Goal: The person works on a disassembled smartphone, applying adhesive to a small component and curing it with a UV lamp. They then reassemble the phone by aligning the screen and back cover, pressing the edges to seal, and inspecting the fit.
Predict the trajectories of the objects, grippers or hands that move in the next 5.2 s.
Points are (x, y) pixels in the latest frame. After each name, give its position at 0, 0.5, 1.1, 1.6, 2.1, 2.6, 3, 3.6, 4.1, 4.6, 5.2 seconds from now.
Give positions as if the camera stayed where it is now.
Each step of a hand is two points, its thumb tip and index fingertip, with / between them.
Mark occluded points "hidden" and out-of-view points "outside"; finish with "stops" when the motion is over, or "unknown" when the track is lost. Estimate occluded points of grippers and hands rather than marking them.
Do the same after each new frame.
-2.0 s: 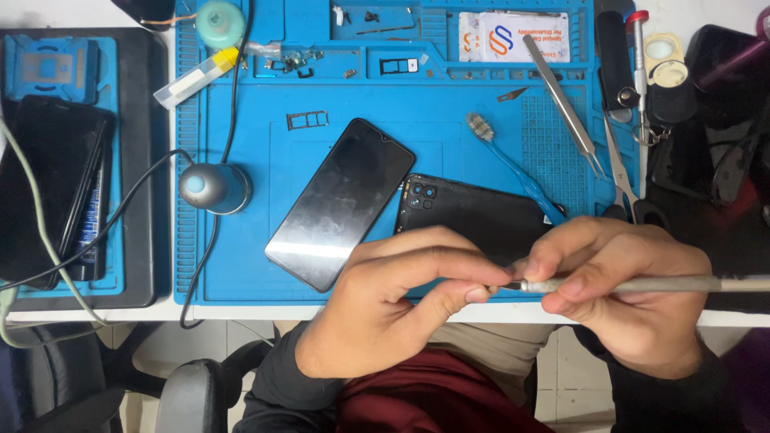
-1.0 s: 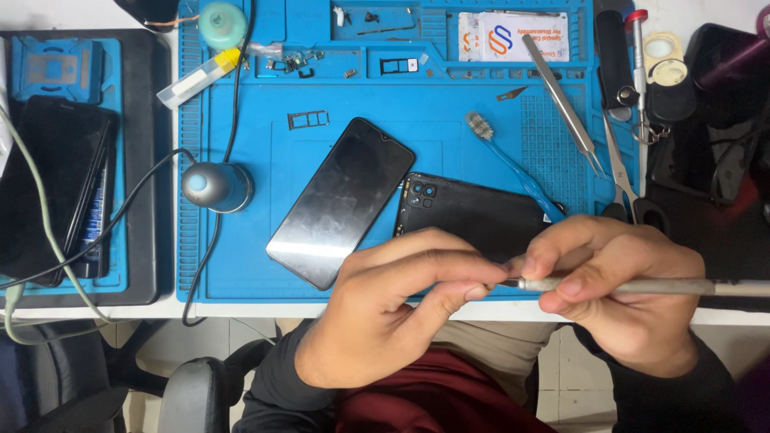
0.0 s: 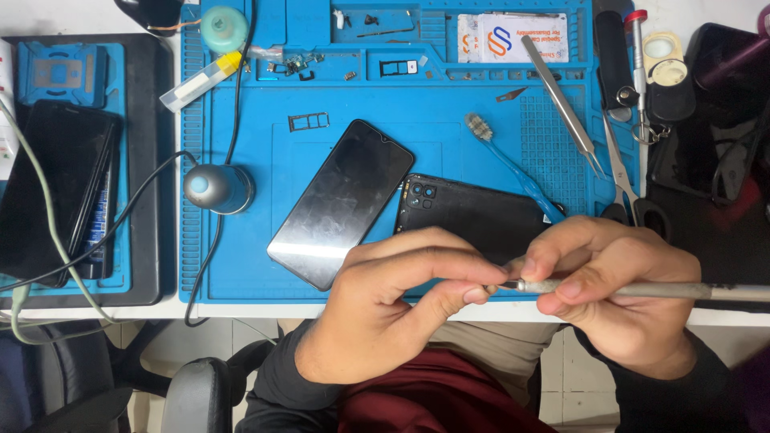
silver craft knife: (641, 289) (638, 289) (641, 292) (636, 292) (664, 295) (626, 316) (657, 317) (662, 336) (661, 341) (677, 356) (657, 348)
tiny dark phone component: (494, 287) (495, 287) (495, 290) (494, 290) (498, 299) (510, 307) (538, 299) (548, 320) (544, 319) (538, 328) (536, 318)
left hand: (477, 286)/(494, 271) (476, 284)/(494, 269) (476, 288)/(493, 274) (475, 286)/(493, 275) (477, 298)/(496, 285) (493, 314)/(497, 279) (488, 282)/(495, 263) (539, 328)/(540, 321) (535, 326)/(536, 315) (527, 327)/(528, 316) (517, 317)/(524, 313)
right hand: (537, 301)/(562, 290) (538, 299)/(555, 285) (538, 305)/(564, 293) (534, 304)/(558, 291) (573, 317)/(589, 299) (522, 310)/(559, 302) (555, 295)/(608, 294) (559, 301)/(621, 316) (552, 309)/(617, 321) (540, 342)/(616, 331) (541, 334)/(600, 323)

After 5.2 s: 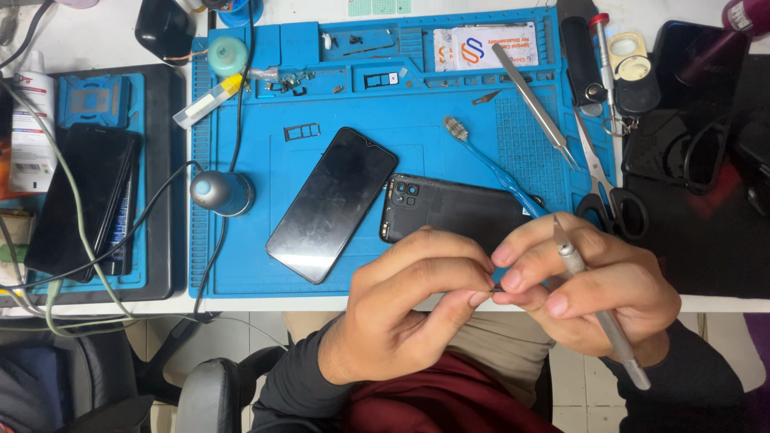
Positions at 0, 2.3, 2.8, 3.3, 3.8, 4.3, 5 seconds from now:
silver craft knife: (599, 307) hidden (484, 318) stops
black adhesive syringe: hidden hidden (294, 257) (300, 243) (217, 216) (300, 232) (274, 209)
small round black cap: hidden hidden (179, 280) (219, 270) (107, 236) (240, 185) (358, 140)
black oblong plastic cap: hidden hidden hidden hidden (421, 73) (375, 136) (375, 136)
left hand: (477, 288)/(480, 281) (249, 185)/(235, 180) (307, 290)/(309, 282) (342, 275)/(345, 265) (277, 259)/(274, 249) (329, 270)/(328, 256) (309, 261)/(308, 255)

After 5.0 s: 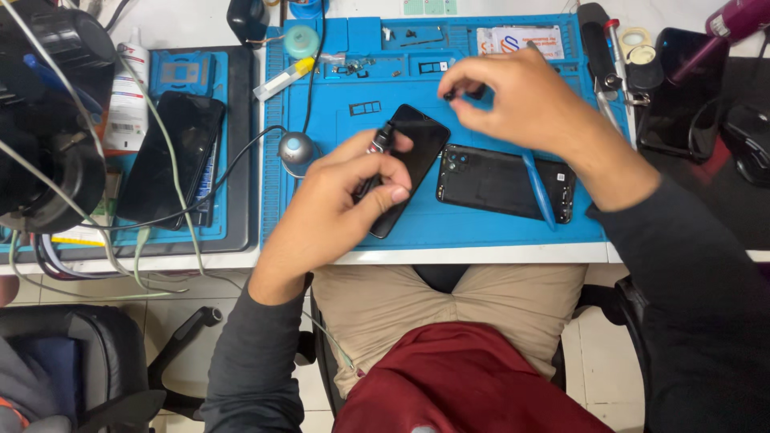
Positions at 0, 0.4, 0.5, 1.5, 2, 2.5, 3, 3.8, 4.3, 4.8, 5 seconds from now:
black adhesive syringe: (378, 149) (367, 130) (373, 131) (436, 235) (463, 252) (480, 261) (485, 262) (489, 265) (481, 263) (468, 236) (479, 234)
metal tweezers: (558, 96) (558, 96) (558, 96) hidden hidden hidden hidden hidden hidden (643, 188) (669, 191)
left hand: (403, 196)/(401, 191) (390, 185)/(385, 183) (387, 184)/(383, 183) (450, 297)/(449, 298) (476, 327)/(471, 329) (487, 341)/(482, 342) (487, 343)/(484, 343) (492, 348)/(488, 347) (485, 340)/(480, 340) (486, 298)/(483, 297) (487, 296)/(487, 293)
right hand: (449, 112)/(441, 94) (518, 85)/(505, 72) (578, 95)/(569, 81) (470, 300)/(459, 283) (470, 314)/(459, 295) (471, 317)/(459, 293) (472, 312)/(458, 291) (475, 314)/(469, 306) (484, 322)/(471, 317) (592, 236)/(597, 203) (622, 216)/(625, 192)

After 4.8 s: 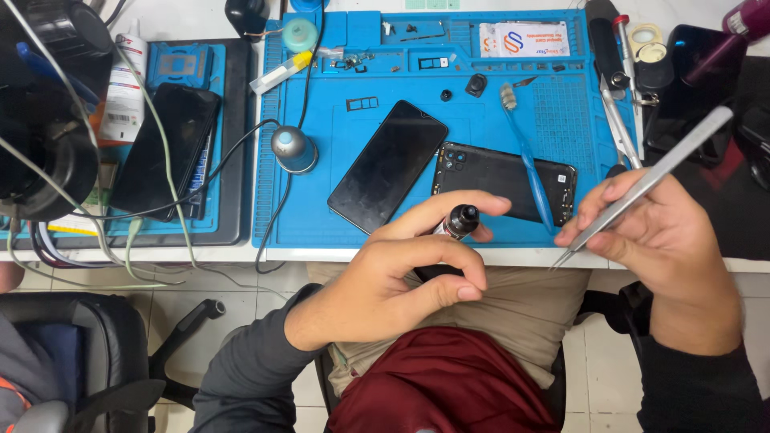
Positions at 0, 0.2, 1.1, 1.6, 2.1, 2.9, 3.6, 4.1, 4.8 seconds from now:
black adhesive syringe: (451, 230) (464, 228) (480, 249) (480, 250) (480, 248) (409, 56) (415, 73) stops
metal tweezers: (644, 186) (667, 190) (652, 231) (651, 232) (646, 228) (688, 148) (715, 165) (655, 236) (606, 318)
left hand: (475, 295)/(472, 294) (477, 293)/(477, 290) (485, 296)/(488, 293) (488, 298)/(491, 290) (487, 298)/(489, 292) (424, 92)/(423, 89) (424, 111)/(421, 101) (433, 223)/(430, 213) (455, 274)/(450, 259)
right hand: (595, 237)/(601, 203) (626, 217)/(631, 192) (613, 252)/(614, 225) (607, 249)/(607, 230) (614, 243)/(611, 225) (646, 146)/(659, 140) (654, 164)/(662, 161) (609, 237)/(614, 219) (550, 299)/(582, 275)

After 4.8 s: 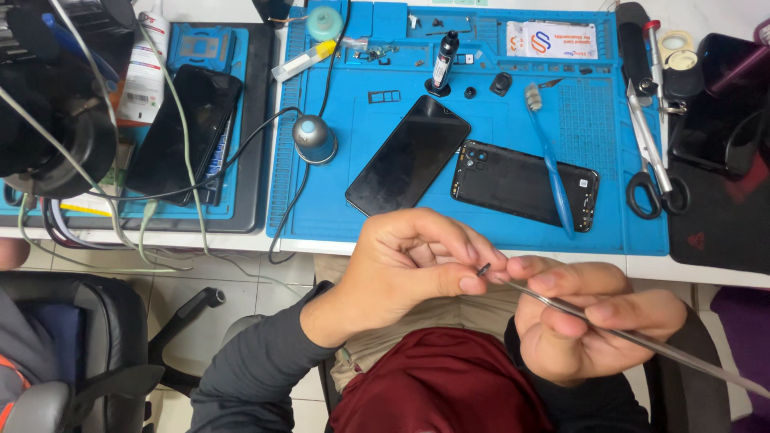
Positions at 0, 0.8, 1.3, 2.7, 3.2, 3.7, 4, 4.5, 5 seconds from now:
tiny dark phone component: (484, 269) (483, 263) (485, 261) hidden (489, 248) (489, 257) stops
metal tweezers: (626, 334) (625, 340) (617, 356) (629, 323) (628, 331) (627, 333) (627, 330) (627, 312) (624, 328)
left hand: (470, 279)/(466, 263) (469, 273)/(465, 267) (464, 265)/(469, 263) (459, 236)/(472, 243) (473, 254)/(489, 237) (473, 263)/(492, 257) (473, 257)/(493, 245) (472, 255)/(496, 257) (470, 256)/(496, 259)
right hand: (567, 311)/(602, 289) (572, 319)/(608, 302) (561, 317)/(602, 309) (579, 303)/(616, 286) (573, 309)/(610, 292) (572, 309)/(607, 294) (571, 307)/(607, 289) (573, 292)/(608, 277) (559, 298)/(597, 286)

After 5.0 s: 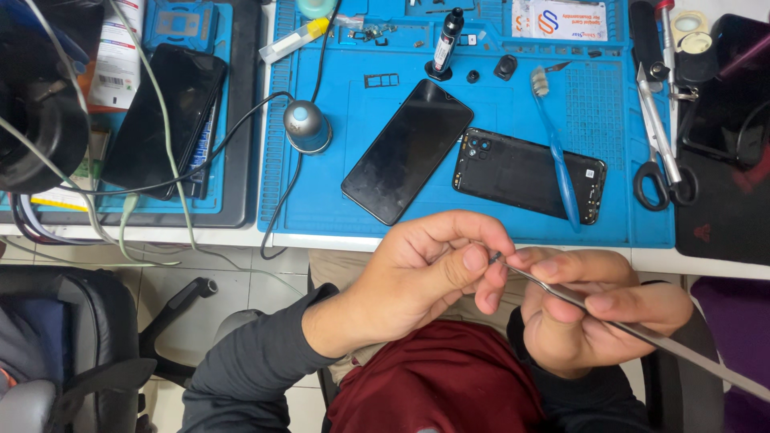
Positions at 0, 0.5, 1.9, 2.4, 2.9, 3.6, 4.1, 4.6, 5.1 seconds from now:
metal tweezers: (635, 331) (637, 338) (652, 343) (603, 281) (595, 291) (584, 283) (586, 281) (662, 279) (630, 275)
left hand: (473, 254)/(501, 256) (476, 259)/(500, 261) (477, 257)/(504, 262) (484, 255)/(516, 255) (483, 249)/(513, 251) (482, 254)/(500, 249) (489, 262)/(500, 251) (482, 252)/(482, 246) (473, 251)/(479, 252)
right hand: (567, 298)/(607, 285) (562, 299)/(604, 291) (598, 315)/(641, 298) (521, 266)/(582, 252) (515, 263)/(572, 263) (523, 252)/(575, 251) (523, 256)/(567, 248) (638, 285)/(614, 233) (592, 283)/(573, 262)

